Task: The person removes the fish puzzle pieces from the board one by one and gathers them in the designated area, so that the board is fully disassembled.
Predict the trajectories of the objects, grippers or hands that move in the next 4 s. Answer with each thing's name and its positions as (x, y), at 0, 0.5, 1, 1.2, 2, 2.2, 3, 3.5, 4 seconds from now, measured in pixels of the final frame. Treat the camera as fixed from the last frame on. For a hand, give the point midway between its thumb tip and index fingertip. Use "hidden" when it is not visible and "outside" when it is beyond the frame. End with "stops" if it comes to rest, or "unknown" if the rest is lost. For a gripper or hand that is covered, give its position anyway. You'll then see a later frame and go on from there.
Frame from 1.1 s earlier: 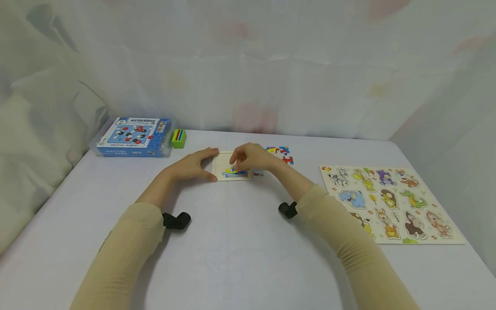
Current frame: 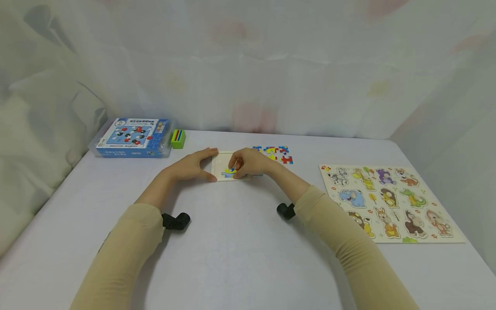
yellow and blue puzzle piece: (229, 172) (230, 172) (230, 172) (230, 172) (230, 171) (230, 171) (229, 171) (230, 170) (247, 161)
right hand: (226, 174) (226, 174) (227, 174) (227, 174) (227, 173) (227, 173) (227, 169) (227, 165) (242, 158)

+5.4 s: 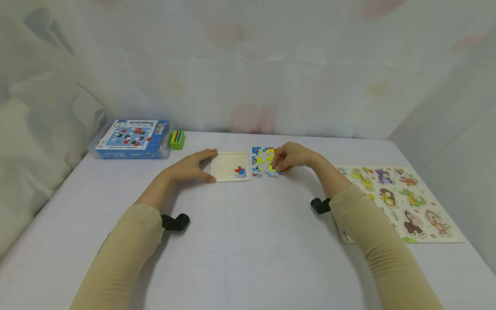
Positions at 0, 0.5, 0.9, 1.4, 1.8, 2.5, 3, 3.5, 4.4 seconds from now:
right hand: (270, 169) (269, 170) (269, 169) (267, 164) (255, 165) (238, 167) (233, 171) (232, 173) (232, 175)

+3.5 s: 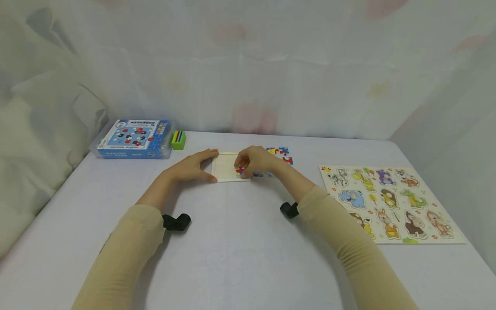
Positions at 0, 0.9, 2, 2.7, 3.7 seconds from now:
red and blue puzzle piece: (240, 171) (241, 171) (242, 171) (243, 170) (279, 160)
right hand: (232, 173) (233, 175) (233, 173) (238, 168) (275, 161)

